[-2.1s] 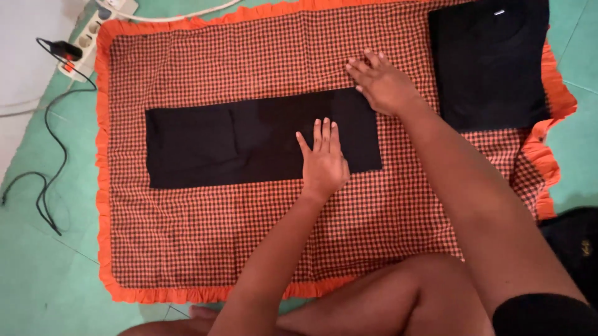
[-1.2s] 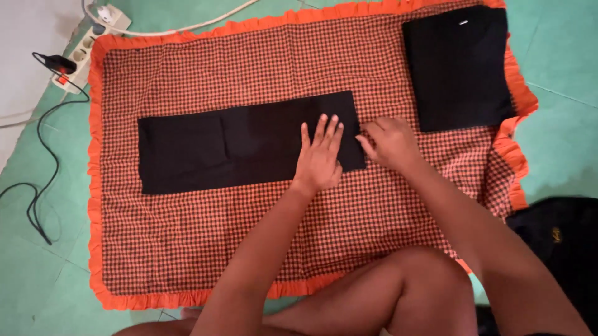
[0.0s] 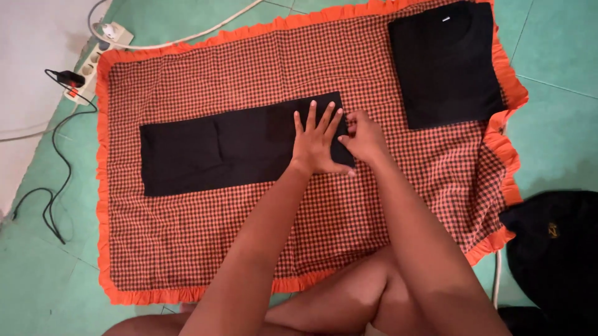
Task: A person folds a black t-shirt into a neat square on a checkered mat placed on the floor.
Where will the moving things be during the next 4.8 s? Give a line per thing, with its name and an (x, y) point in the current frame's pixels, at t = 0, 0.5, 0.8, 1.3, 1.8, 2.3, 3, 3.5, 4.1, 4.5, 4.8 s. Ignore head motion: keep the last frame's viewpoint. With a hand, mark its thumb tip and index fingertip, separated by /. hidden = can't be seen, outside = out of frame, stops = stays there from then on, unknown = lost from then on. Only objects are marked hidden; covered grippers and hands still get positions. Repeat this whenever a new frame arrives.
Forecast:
black t-shirt: (247, 146) (247, 146) (247, 146) (246, 144) (239, 145) (221, 150) (201, 161) (197, 153) (163, 162) (186, 153) (187, 154)
left hand: (355, 175)/(341, 111) (340, 161)/(317, 104) (340, 166)/(317, 104) (329, 142)/(323, 117) (330, 122)/(320, 112) (296, 120)/(307, 105) (186, 155)/(190, 102) (157, 171)/(153, 131) (135, 178)/(141, 135) (144, 179)/(130, 144) (149, 173)/(155, 169)
right hand: (341, 138)/(349, 119) (334, 135)/(336, 115) (331, 136)/(329, 116) (329, 138)/(326, 111) (317, 137)/(315, 105) (298, 144)/(305, 85) (299, 161)/(289, 114) (293, 170)/(281, 127) (186, 134)/(151, 98) (156, 126)/(160, 125) (150, 127)/(155, 129)

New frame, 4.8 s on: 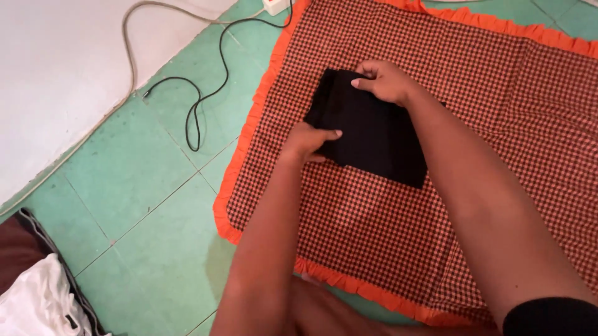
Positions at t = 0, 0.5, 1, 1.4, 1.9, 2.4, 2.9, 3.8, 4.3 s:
black t-shirt: (372, 129) (367, 127) (362, 125) (360, 125) (360, 123) (361, 121) (362, 122) (372, 124) (372, 124)
left hand: (342, 133)/(328, 126) (324, 133)/(321, 132) (324, 143)/(313, 145) (308, 139)/(310, 145) (302, 139)/(304, 144) (300, 140)/(304, 144) (304, 135)/(306, 145) (362, 113)/(346, 71) (373, 142)/(368, 99)
right hand: (352, 81)/(358, 86) (349, 74)/(349, 73) (344, 69)/(344, 72) (352, 77)/(345, 73) (349, 79)/(335, 74) (349, 81)/(333, 72) (354, 84)/(344, 60) (381, 171)/(409, 107) (360, 163)/(390, 110)

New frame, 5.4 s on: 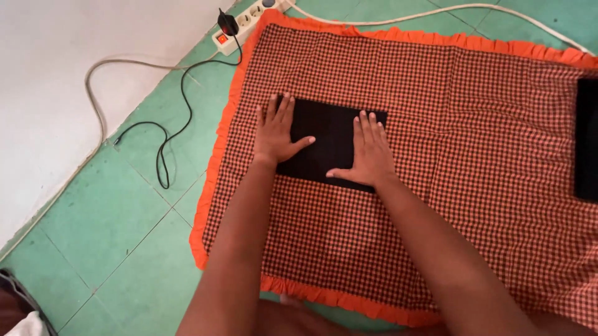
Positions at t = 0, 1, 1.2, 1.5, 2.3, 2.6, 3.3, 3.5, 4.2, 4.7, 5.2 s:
black t-shirt: (327, 143) (327, 143) (327, 143) (327, 143) (327, 143) (327, 143) (327, 143) (324, 143) (322, 141) (323, 135) (349, 134)
left hand: (316, 141)/(292, 101) (388, 220)/(382, 178) (386, 232)/(386, 184) (373, 198)/(383, 179) (316, 176)/(287, 116) (309, 177)/(280, 116) (345, 192)/(349, 152) (352, 194)/(350, 148) (338, 178)/(347, 148) (305, 168)/(317, 135) (287, 130)/(297, 110)
right hand: (329, 179)/(356, 121) (344, 149)/(331, 132) (351, 132)/(338, 114) (367, 108)/(370, 86) (343, 193)/(368, 131) (346, 199)/(371, 132) (370, 193)/(369, 186) (372, 187)/(375, 183) (362, 183)/(347, 154) (359, 162)/(347, 154) (413, 134)/(405, 125)

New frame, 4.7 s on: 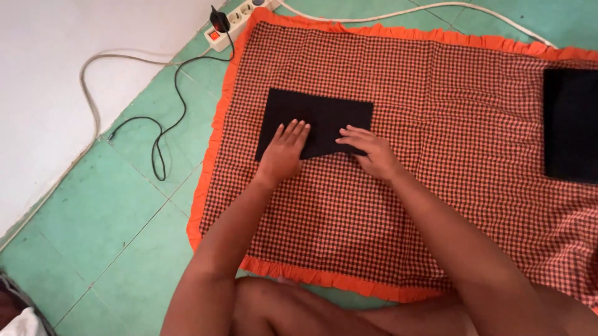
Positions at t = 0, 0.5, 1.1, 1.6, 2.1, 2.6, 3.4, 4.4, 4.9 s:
black t-shirt: (315, 125) (337, 120) (451, 183) (424, 180) (434, 179) stops
left hand: (298, 159)/(309, 126) (281, 118)/(290, 98) (421, 156)/(414, 164) (394, 131)/(388, 135) (452, 197)/(444, 158) (450, 201)/(441, 149) (414, 218)/(402, 184) (457, 205)/(447, 167) (448, 202)/(421, 139)
right hand: (349, 149)/(337, 141) (398, 117)/(390, 108) (531, 181)/(525, 175) (490, 170)/(495, 149) (450, 191)/(463, 161) (460, 176)/(484, 153) (434, 226)/(459, 174) (482, 173)/(491, 151) (451, 187)/(466, 157)

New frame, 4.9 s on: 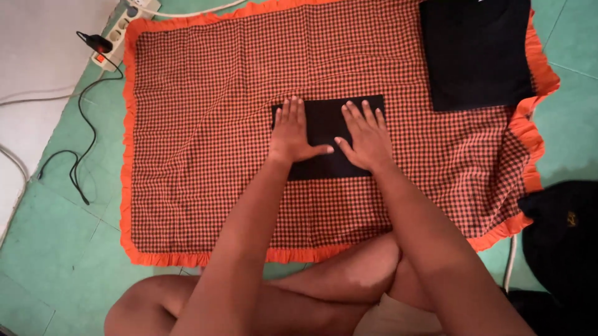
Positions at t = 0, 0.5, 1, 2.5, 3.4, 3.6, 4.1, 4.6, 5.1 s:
left hand: (333, 156)/(300, 102) (343, 169)/(333, 127) (356, 186)/(334, 131) (381, 158)/(378, 111) (344, 177)/(333, 128) (323, 160)/(300, 116) (300, 178)/(268, 127) (295, 155)/(280, 125) (312, 151)/(293, 119)
right hand: (336, 141)/(344, 108) (330, 154)/(337, 117) (354, 166)/(376, 101) (379, 125)/(383, 117) (383, 123)/(397, 105) (371, 153)/(386, 121) (365, 165)/(380, 113) (360, 144)/(365, 112) (369, 129)/(390, 105)

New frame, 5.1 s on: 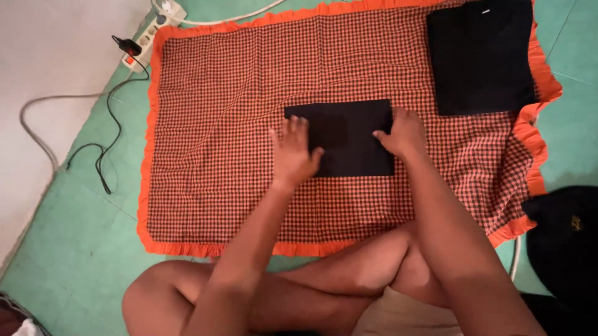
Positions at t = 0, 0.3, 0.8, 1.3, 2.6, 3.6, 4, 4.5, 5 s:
black t-shirt: (339, 138) (339, 138) (338, 137) (334, 136) (330, 141) (399, 138) (520, 55) (488, 54) (489, 55)
left hand: (322, 151)/(304, 121) (349, 179)/(338, 143) (364, 171)/(361, 178) (331, 146)/(345, 146) (325, 151)/(321, 144) (368, 149)/(369, 128) (481, 66)/(467, 31) (462, 74)/(436, 51) (467, 64)/(446, 67)
right hand: (376, 132)/(397, 111) (379, 129)/(395, 123) (373, 132)/(372, 112) (372, 128)/(374, 106) (332, 121)/(348, 115) (439, 114)/(425, 80) (572, 53)/(589, 0) (522, 61)/(528, 35) (523, 61)/(530, 40)

